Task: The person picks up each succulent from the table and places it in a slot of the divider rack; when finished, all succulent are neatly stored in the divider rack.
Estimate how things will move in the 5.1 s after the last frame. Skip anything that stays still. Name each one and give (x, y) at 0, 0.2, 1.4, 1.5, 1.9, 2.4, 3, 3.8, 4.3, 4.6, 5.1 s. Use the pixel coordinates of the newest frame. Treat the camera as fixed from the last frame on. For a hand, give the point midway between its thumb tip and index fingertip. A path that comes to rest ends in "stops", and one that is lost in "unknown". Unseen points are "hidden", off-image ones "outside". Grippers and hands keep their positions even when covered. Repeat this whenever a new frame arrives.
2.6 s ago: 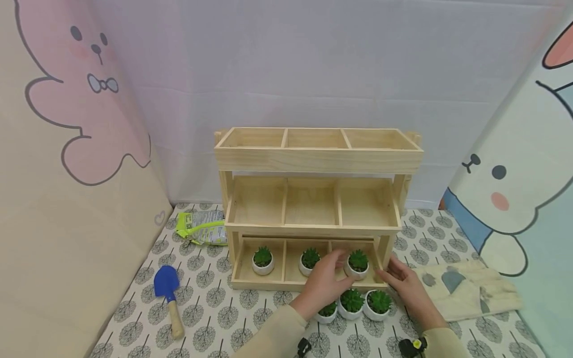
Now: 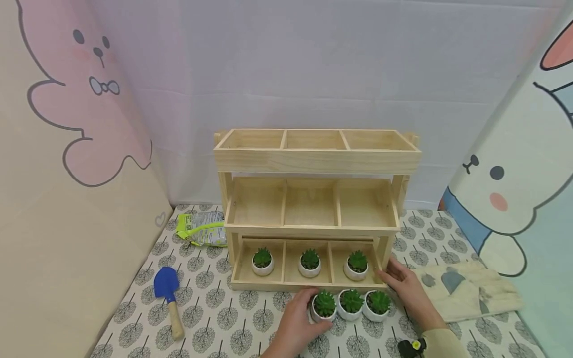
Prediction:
green succulent in white pot: (324, 307) (324, 307) (324, 307) (324, 307) (322, 307) (317, 302) (302, 280) (274, 234) (260, 204) stops
left hand: (326, 307) (327, 308) (327, 308) (327, 308) (327, 308) (320, 302) (304, 280) (276, 234) (261, 204) stops

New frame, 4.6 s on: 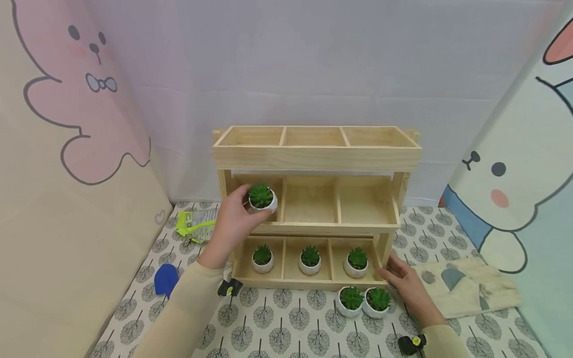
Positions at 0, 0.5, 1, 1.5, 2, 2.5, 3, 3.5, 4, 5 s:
left hand: (263, 199) (264, 201) (264, 201) (264, 202) (262, 203) (256, 209) (258, 234) (281, 266) (313, 288) (346, 301)

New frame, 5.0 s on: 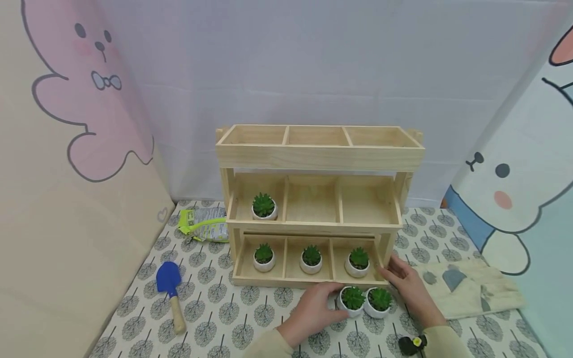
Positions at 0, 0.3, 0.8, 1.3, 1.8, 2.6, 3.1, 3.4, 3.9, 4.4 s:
green succulent in white pot: (352, 301) (353, 302) (355, 305) (354, 305) (354, 306) (350, 298) (339, 268) (334, 251) (325, 220) (320, 203)
left hand: (347, 300) (350, 303) (356, 307) (356, 308) (356, 308) (351, 299) (341, 268) (334, 249) (327, 220) (321, 204)

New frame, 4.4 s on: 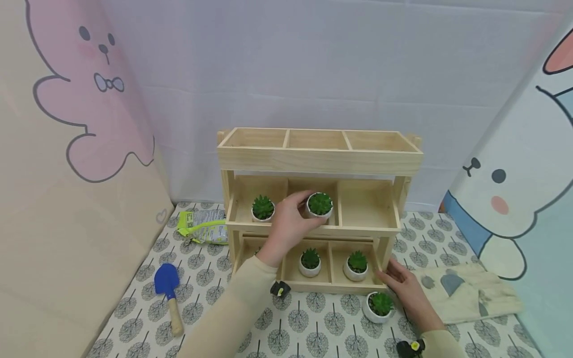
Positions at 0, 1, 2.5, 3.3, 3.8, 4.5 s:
left hand: (320, 207) (316, 205) (311, 211) (311, 248) (333, 275) (361, 305)

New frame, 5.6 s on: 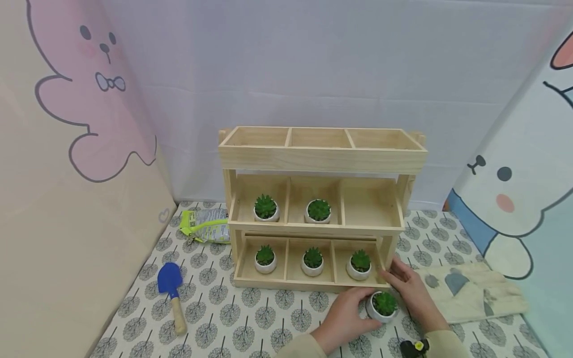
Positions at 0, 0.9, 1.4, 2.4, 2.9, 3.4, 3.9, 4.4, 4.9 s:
green succulent in white pot: (382, 306) (388, 311) (388, 312) (387, 307) (382, 296) (378, 287) (377, 269) (379, 250) (383, 237)
left hand: (380, 305) (391, 310) (390, 311) (390, 307) (384, 296) (381, 287) (380, 268) (380, 249) (386, 236)

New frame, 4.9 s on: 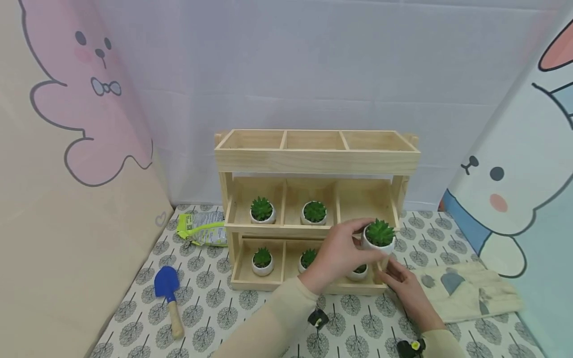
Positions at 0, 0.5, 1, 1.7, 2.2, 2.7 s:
green succulent in white pot: (379, 238) (378, 216) (377, 207) (374, 207) stops
left hand: (381, 237) (378, 216) (376, 209) (371, 210) (370, 210) (370, 215)

